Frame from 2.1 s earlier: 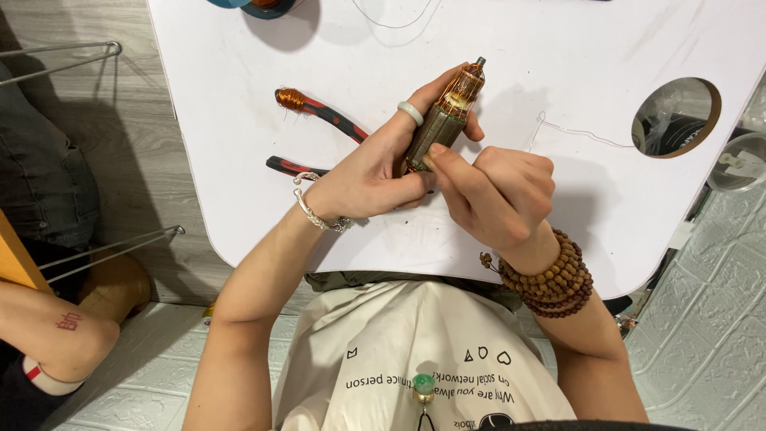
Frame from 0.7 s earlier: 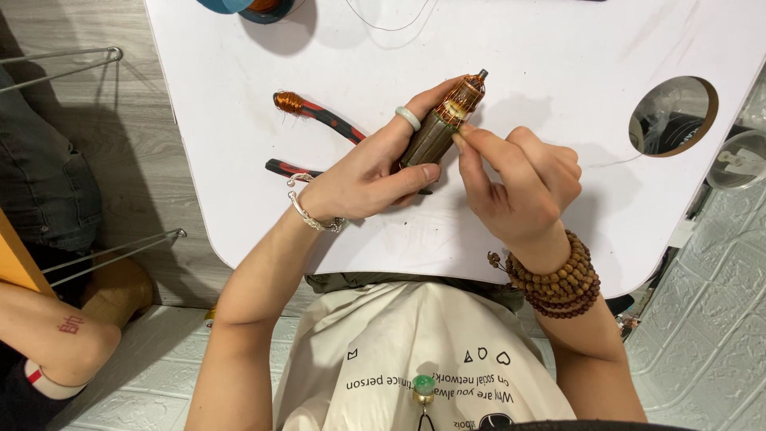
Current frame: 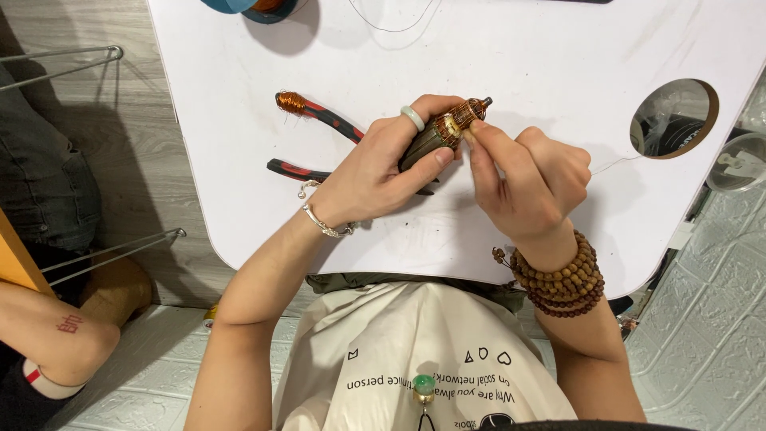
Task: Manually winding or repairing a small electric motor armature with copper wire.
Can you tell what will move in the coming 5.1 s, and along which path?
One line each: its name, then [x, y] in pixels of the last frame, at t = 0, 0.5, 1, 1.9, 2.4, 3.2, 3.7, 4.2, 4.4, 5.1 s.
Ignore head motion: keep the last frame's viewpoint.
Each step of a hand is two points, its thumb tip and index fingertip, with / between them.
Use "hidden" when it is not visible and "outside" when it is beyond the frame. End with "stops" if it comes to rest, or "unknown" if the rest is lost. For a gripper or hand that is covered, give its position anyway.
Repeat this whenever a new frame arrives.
small motor armature with copper windings: [440, 134] [437, 135] [435, 138] [429, 157] [424, 143] [424, 135] [423, 130] stops
thin copper wire strand: [468, 129] [469, 129] [476, 130] [477, 136] [477, 137] [453, 150] [555, 173] [547, 163] [543, 165] [541, 170]
left hand: [450, 153]/[462, 109] [455, 148]/[466, 116] [454, 148]/[462, 127] [448, 167]/[458, 147] [445, 151]/[451, 137] [445, 138]/[448, 120] [444, 133]/[447, 114] [426, 119]/[445, 109] [423, 118]/[445, 107] [420, 116]/[443, 108]
right hand: [474, 129]/[485, 124] [477, 129]/[486, 131] [484, 128]/[492, 128] [486, 129]/[492, 125] [487, 136]/[490, 131] [459, 150]/[465, 148] [455, 148]/[453, 144] [445, 152]/[445, 148] [441, 154]/[441, 152] [432, 161]/[433, 157]

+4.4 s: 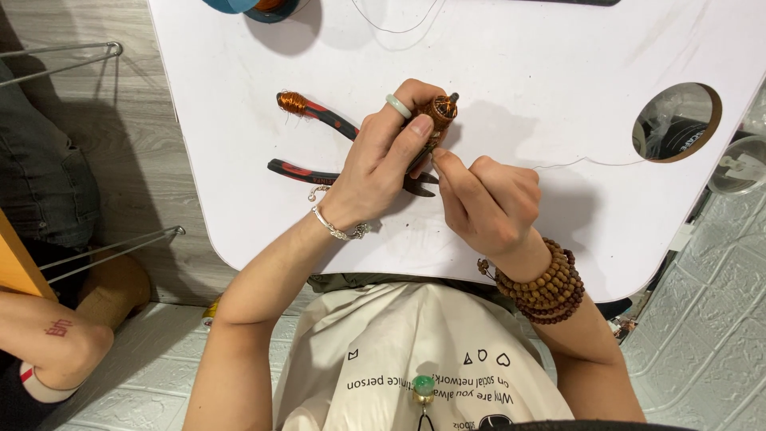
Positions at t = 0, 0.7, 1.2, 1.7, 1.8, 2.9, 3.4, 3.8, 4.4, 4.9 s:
small motor armature with copper windings: [432, 129] [429, 129] [422, 127] [417, 128] [414, 127] [395, 112] [385, 110] [393, 102] [396, 99] [398, 98]
thin copper wire strand: [546, 166] [544, 171] [543, 174] [539, 176] [536, 173] [527, 184] [530, 191] [531, 193] [534, 185] [537, 192]
left hand: [426, 119]/[448, 108] [423, 117]/[446, 108] [414, 108]/[442, 99] [404, 99]/[438, 102] [400, 97]/[434, 100] [368, 91]/[403, 77] [396, 106]/[383, 65] [387, 99]/[390, 60] [391, 115]/[395, 53] [386, 111]/[408, 51]
right hand: [443, 154]/[443, 153] [434, 162]/[436, 157] [436, 159]/[435, 155] [428, 164]/[427, 162] [425, 167]/[422, 162] [414, 178]/[406, 170] [412, 170]/[408, 158] [412, 166]/[410, 150] [416, 166]/[415, 152] [414, 174]/[411, 161]

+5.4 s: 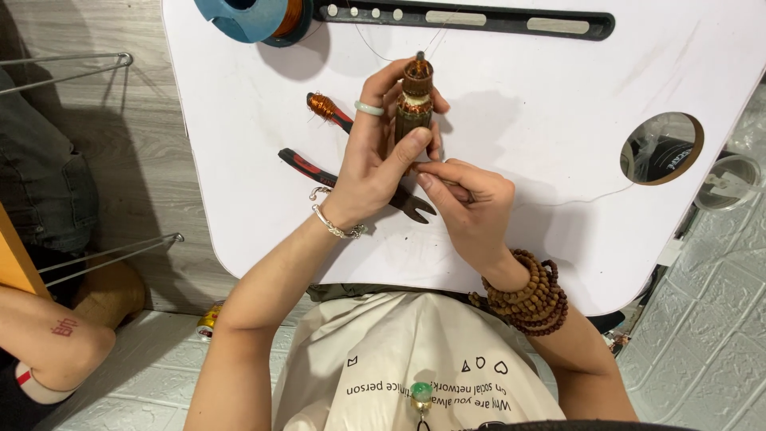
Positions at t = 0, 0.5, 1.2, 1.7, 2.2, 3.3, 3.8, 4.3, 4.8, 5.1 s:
small motor armature with copper windings: [413, 114] [422, 113] [427, 119] [430, 120] [428, 120] [442, 123] [445, 124] [451, 129] [449, 131] [454, 135]
thin copper wire strand: [536, 202] [537, 205] [535, 207] [534, 209] [533, 209] [547, 208] [465, 187] [566, 199] [577, 191] [581, 189]
left hand: [426, 133]/[411, 69] [424, 137]/[419, 76] [438, 141]/[426, 79] [417, 131]/[429, 81] [438, 139]/[438, 65] [413, 186]/[438, 65] [425, 186]/[443, 75] [423, 183]/[453, 82] [427, 189]/[455, 86] [441, 193]/[456, 92]
right hand: [424, 176]/[420, 165] [429, 178]/[422, 168] [432, 180]/[419, 177] [430, 181]/[417, 180] [432, 184]/[418, 181] [449, 180]/[434, 180] [441, 186]/[435, 176] [452, 179]/[453, 164] [456, 175]/[459, 167] [458, 174]/[465, 167]

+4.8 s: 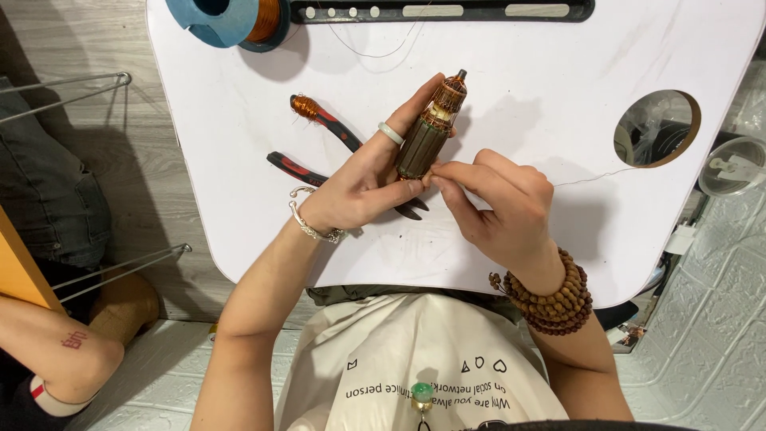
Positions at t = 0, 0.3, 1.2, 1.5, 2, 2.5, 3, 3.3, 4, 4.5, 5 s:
small motor armature with copper windings: [431, 132] [435, 135] [442, 138] [441, 138] [443, 139] [439, 140] [441, 140] [434, 144] [422, 148] [418, 156] [419, 160]
thin copper wire strand: [560, 184] [563, 182] [574, 178] [576, 178] [579, 177] [577, 176] [575, 177] [576, 181] [561, 185] [560, 186] [455, 154]
left hand: [414, 190]/[433, 86] [426, 193]/[434, 92] [432, 196]/[450, 97] [434, 197]/[451, 96] [437, 199]/[453, 97] [435, 193]/[450, 94] [436, 192]/[455, 98] [431, 195]/[449, 101] [421, 180]/[448, 117] [420, 180]/[445, 124] [423, 181]/[444, 128]
right hand: [440, 174]/[440, 167] [441, 174]/[446, 166] [452, 169]/[456, 163] [455, 166]/[458, 159] [458, 168]/[462, 159] [456, 174]/[462, 166] [454, 162]/[458, 154] [455, 153]/[462, 150] [448, 154]/[453, 152] [451, 156]/[456, 155] [460, 151]/[467, 149]

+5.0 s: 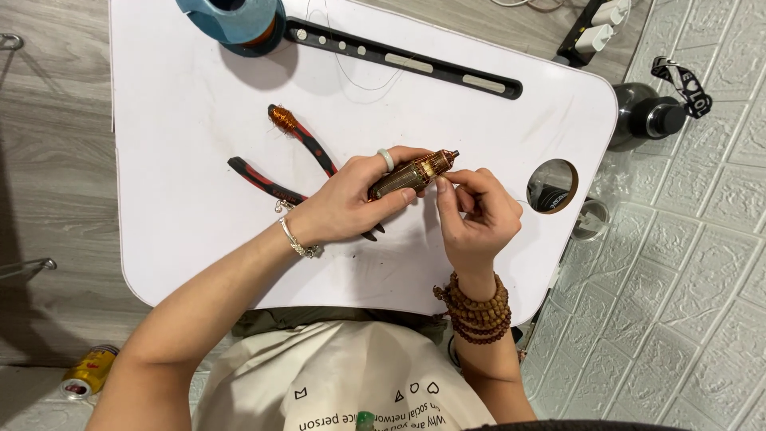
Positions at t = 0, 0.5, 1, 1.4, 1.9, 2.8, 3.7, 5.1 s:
left hand: [412, 196]/[433, 154] [411, 199]/[428, 160] [417, 188]/[427, 157] [417, 179]/[436, 170] [416, 177]/[433, 172] [418, 184]/[430, 175] [422, 182]/[431, 170] [431, 192]/[421, 191]
right hand: [442, 176]/[450, 174] [444, 177]/[461, 168] [441, 176]/[458, 157] [441, 177]/[456, 158] [440, 178]/[456, 161] [439, 177]/[459, 158] [444, 169]/[461, 172] [454, 172]/[465, 175]

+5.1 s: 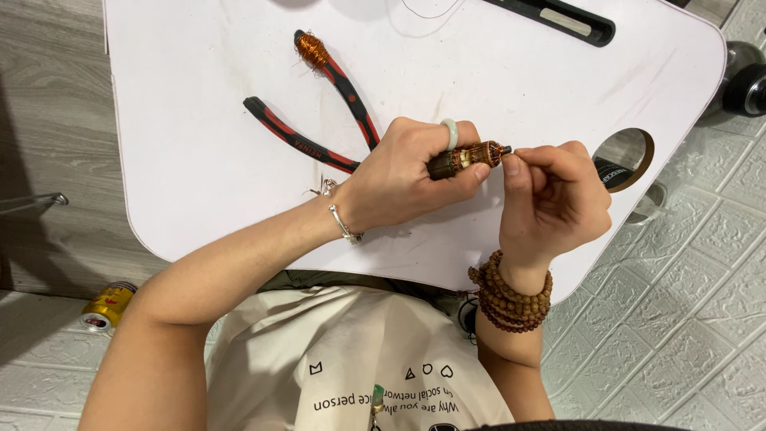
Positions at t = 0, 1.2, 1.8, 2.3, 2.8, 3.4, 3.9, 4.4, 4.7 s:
small motor armature with copper windings: [462, 158] [472, 200] [469, 201] [470, 201] [469, 200] [459, 181] [459, 179] [461, 171] [460, 171]
thin copper wire strand: [510, 154] [509, 204] [494, 202] [488, 200] [487, 200] [501, 192] [498, 191] [494, 188] [497, 184]
left hand: [485, 170]/[472, 166] [478, 225]/[456, 191] [472, 224]/[462, 184] [471, 217]/[457, 186] [470, 219]/[456, 187] [475, 196]/[463, 189] [479, 190]/[481, 186] [480, 180]/[492, 172] [479, 180]/[487, 171]
right hand: [514, 146]/[528, 152] [493, 208]/[485, 184] [481, 205]/[481, 191] [479, 205]/[483, 196] [477, 203]/[481, 194] [499, 189]/[517, 181] [503, 185]/[517, 189] stops

